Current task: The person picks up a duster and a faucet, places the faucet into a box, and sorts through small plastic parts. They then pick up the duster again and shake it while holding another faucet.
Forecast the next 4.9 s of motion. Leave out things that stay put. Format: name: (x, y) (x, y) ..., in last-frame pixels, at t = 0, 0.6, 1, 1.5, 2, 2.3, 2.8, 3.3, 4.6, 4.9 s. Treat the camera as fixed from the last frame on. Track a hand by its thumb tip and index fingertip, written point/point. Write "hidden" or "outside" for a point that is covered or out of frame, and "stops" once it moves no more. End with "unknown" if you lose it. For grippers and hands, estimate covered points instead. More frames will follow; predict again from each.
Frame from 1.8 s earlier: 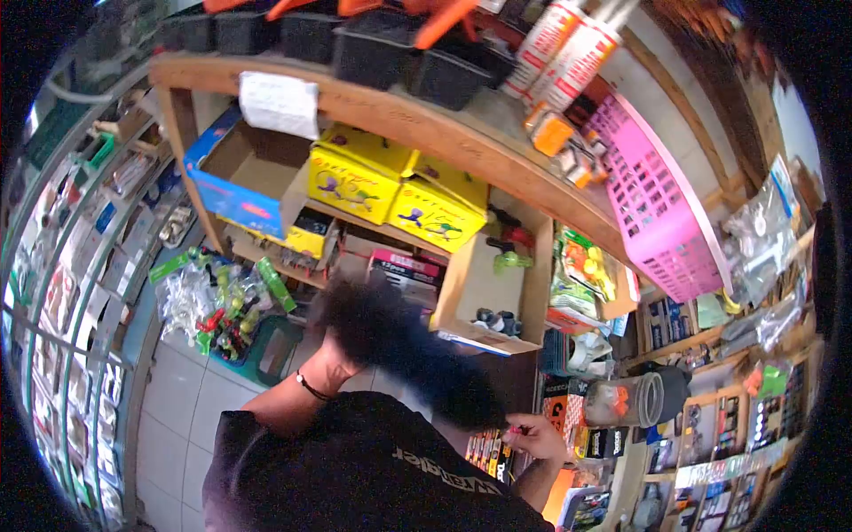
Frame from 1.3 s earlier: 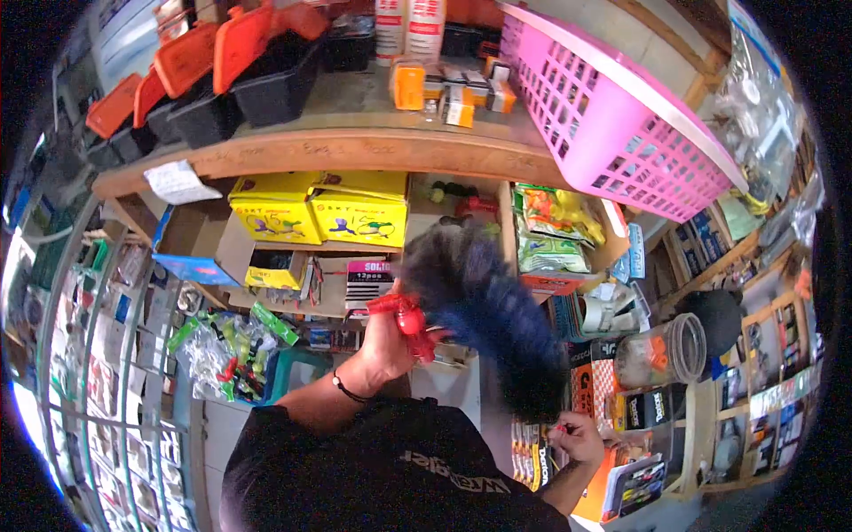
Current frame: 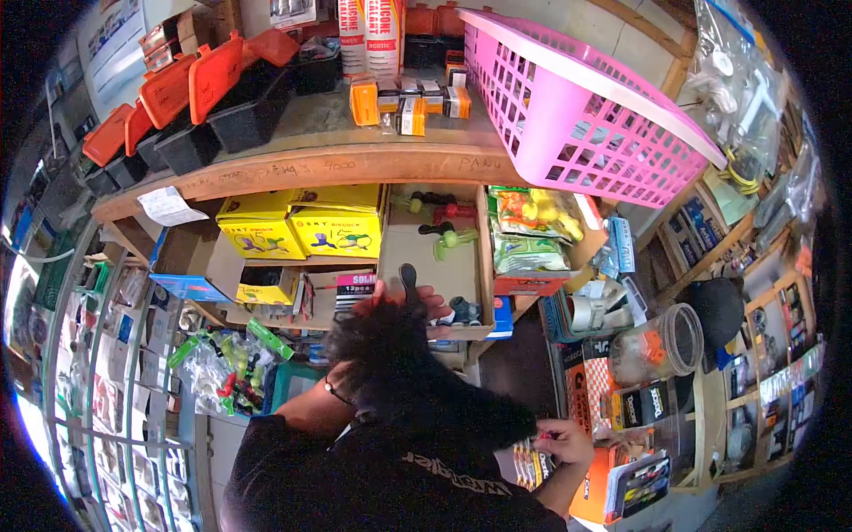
dark blue-black feather duster: (423, 379) (421, 386) (438, 359) (407, 397) (394, 395) (373, 355) (359, 290) (351, 281) stops
red plastic faucet with black handle: (386, 298) (387, 303) (351, 318) (370, 316) (313, 321) (246, 372) (302, 389) (386, 338) (414, 236) (405, 239)
left hand: (382, 286)/(428, 290) (370, 283)/(422, 291) (353, 291)/(396, 298) (356, 294)/(407, 295) (293, 297)/(336, 289) (220, 354)/(253, 337) (285, 367)/(307, 356) (366, 318)/(380, 305) (394, 296)/(381, 259) (392, 295)/(383, 263)
right hand: (534, 444)/(533, 430) (537, 446)/(548, 445) (537, 442)/(537, 429) (535, 440)/(534, 430) (505, 429)/(504, 421) (467, 360)/(465, 351) (458, 316)/(461, 306) (463, 390)/(461, 383) (438, 235)/(441, 222) (425, 243)/(428, 231)

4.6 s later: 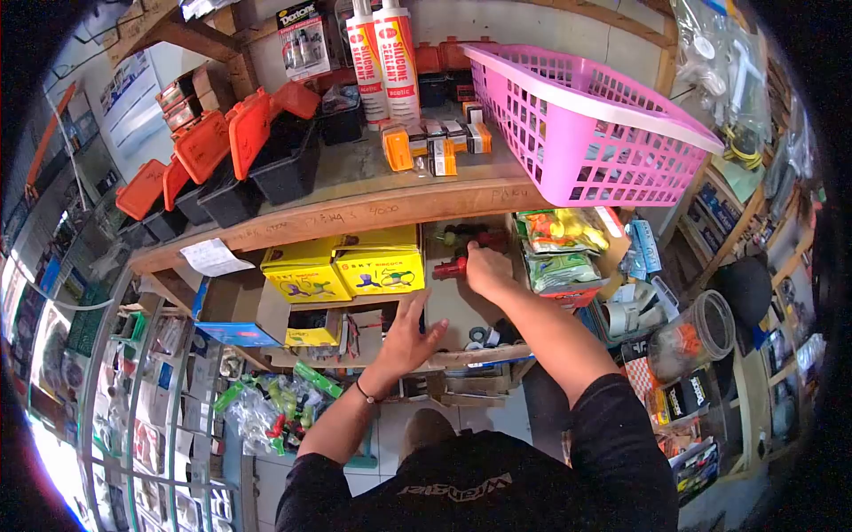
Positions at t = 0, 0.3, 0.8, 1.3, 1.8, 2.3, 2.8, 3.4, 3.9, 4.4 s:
red plastic faucet with black handle: (453, 267) (444, 271) (445, 274) (436, 273) (435, 270) (453, 277) stops
left hand: (443, 324)/(428, 292) (441, 324)/(429, 296) (436, 328)/(427, 298) (431, 328)/(429, 301) (431, 327)/(433, 303) (428, 328)/(429, 304) (424, 321)/(423, 305) (363, 410)/(363, 404) (278, 448)/(280, 448) (269, 410)/(265, 412)
right hand: (475, 264)/(476, 251) (463, 272)/(465, 261) (462, 281)/(462, 259) (447, 269)/(445, 266) (444, 267)/(445, 264) (538, 337)/(540, 334) (485, 420)/(484, 413) (458, 400)/(455, 397) (334, 437)/(335, 438) (327, 439)/(334, 439)

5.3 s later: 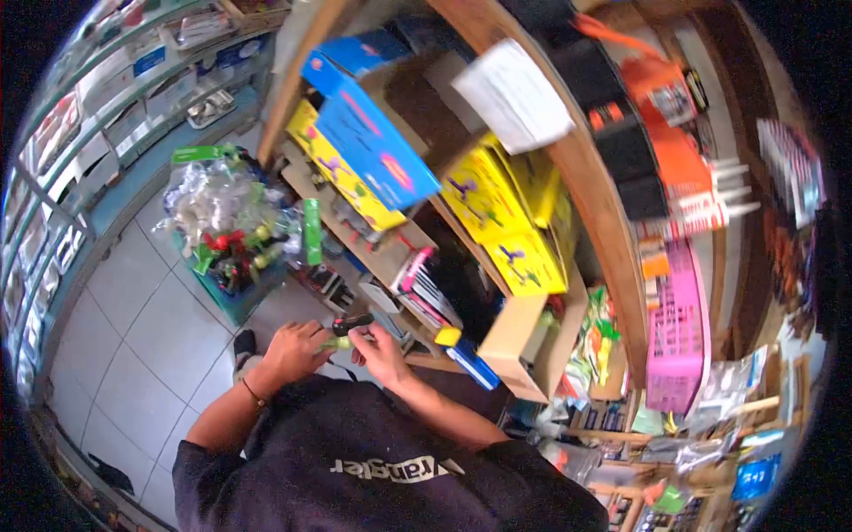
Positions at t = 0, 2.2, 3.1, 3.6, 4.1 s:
dark blue-black feather duster: (461, 289) (380, 427) (368, 448) (381, 450) (400, 411)
green plastic faucet with black handle: (341, 338) (403, 362) (374, 368) (385, 358) (344, 387)
left hand: (330, 350)/(327, 332) (379, 330)/(414, 343) (342, 334)/(387, 343) (346, 330)/(385, 338) (350, 326)/(391, 333)
right hand: (356, 334)/(357, 327) (434, 496)/(436, 502) (444, 508)/(448, 508) (449, 516)/(454, 519) (436, 510)/(433, 498)

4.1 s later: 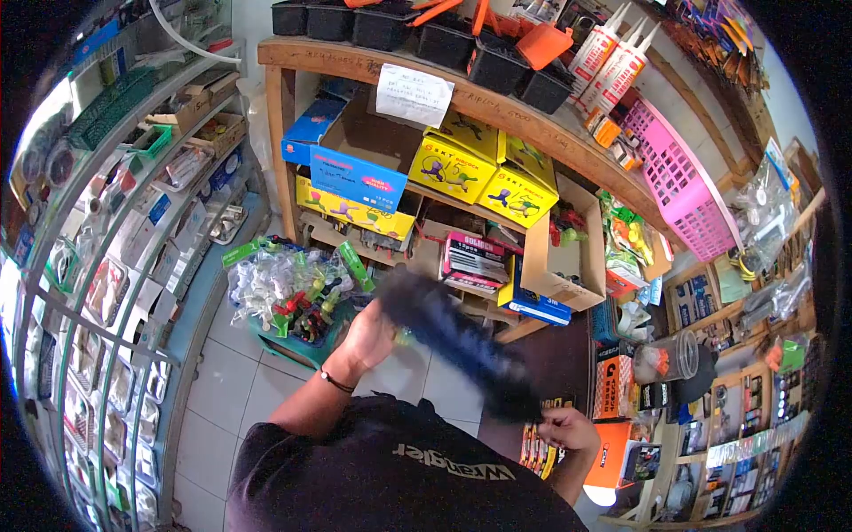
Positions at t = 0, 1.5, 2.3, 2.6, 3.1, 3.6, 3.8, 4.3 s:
dark blue-black feather duster: (459, 343) (459, 354) (520, 310) (514, 326) (544, 302) (515, 361) (538, 319) (528, 348)
green plastic faucet with black handle: (403, 335) (446, 287) hidden hidden (496, 313) (501, 327) (502, 333) hidden
left hand: (387, 288)/(419, 283) (396, 272)/(426, 278) (460, 285)/(492, 283) (473, 290)/(498, 284) (469, 302)/(493, 300) (489, 313)/(501, 292) (480, 312)/(508, 297) (493, 306)/(516, 292)
right hand: (540, 433)/(535, 424) (558, 423)/(554, 409) (598, 371)/(588, 364) (596, 365)/(586, 360) (603, 360)/(603, 364) (594, 383)/(589, 386) (598, 377)/(598, 383) (600, 378)/(600, 385)

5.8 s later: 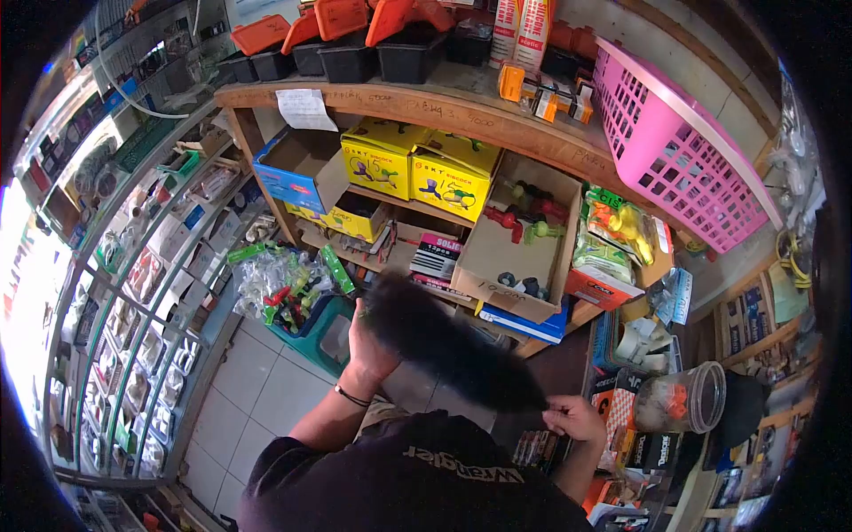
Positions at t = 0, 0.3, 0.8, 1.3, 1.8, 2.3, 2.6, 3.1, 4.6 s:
dark blue-black feather duster: (450, 346) (451, 343) (431, 376) (454, 331) (434, 374) (448, 328) (445, 333) (454, 327) (447, 239)
green plastic faucet with black handle: (365, 311) (379, 313) (401, 316) (395, 329) (398, 314) hidden hidden hidden (474, 342)
left hand: (362, 298)/(400, 289) (360, 298)/(403, 287) (366, 295)/(418, 289) (370, 296)/(411, 287) (380, 295)/(418, 287) (385, 291)/(409, 283) (396, 292)/(409, 282) (372, 294)/(391, 290) (476, 323)/(482, 320)
right hand: (544, 418)/(538, 409) (544, 416)/(541, 416) (542, 421)/(536, 416) (540, 416)/(535, 407) (541, 412)/(538, 408) (542, 403)/(535, 399) (541, 401)/(537, 396) (542, 404)/(540, 401) (519, 375)/(524, 355)

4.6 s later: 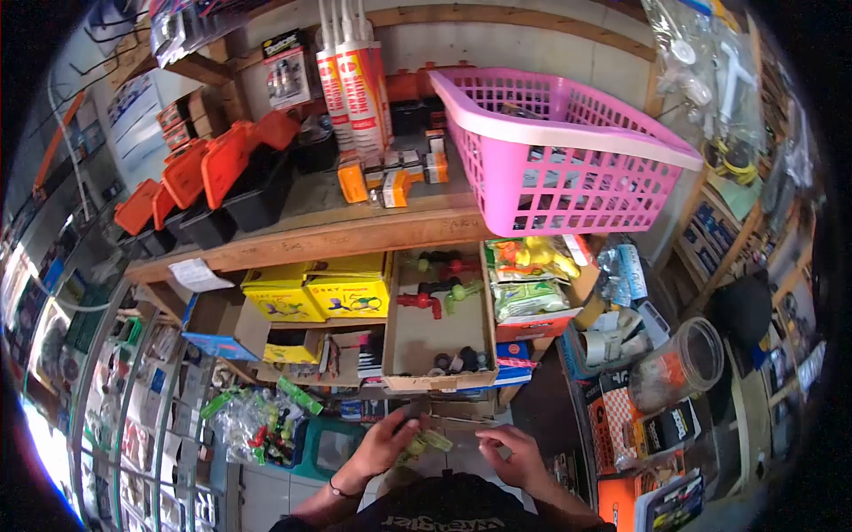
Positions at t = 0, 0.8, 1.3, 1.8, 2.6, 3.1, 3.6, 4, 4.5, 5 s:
green plastic faucet with black handle: (423, 440) (364, 359) (384, 309) (396, 321) (404, 321) (404, 323) (409, 321) (410, 323) (410, 322) (405, 319)
left hand: (416, 425)/(424, 416) (370, 373)/(380, 351) (377, 345)/(378, 324) (396, 377)/(395, 355) stops
right hand: (481, 450)/(478, 431) (378, 389)/(397, 347) (405, 336)/(416, 298) (424, 331)/(421, 315) (427, 339)/(428, 339) (432, 342)/(431, 342) (448, 346)/(449, 337) (439, 346)/(450, 343) (435, 343)/(447, 342) (436, 296)/(436, 284)

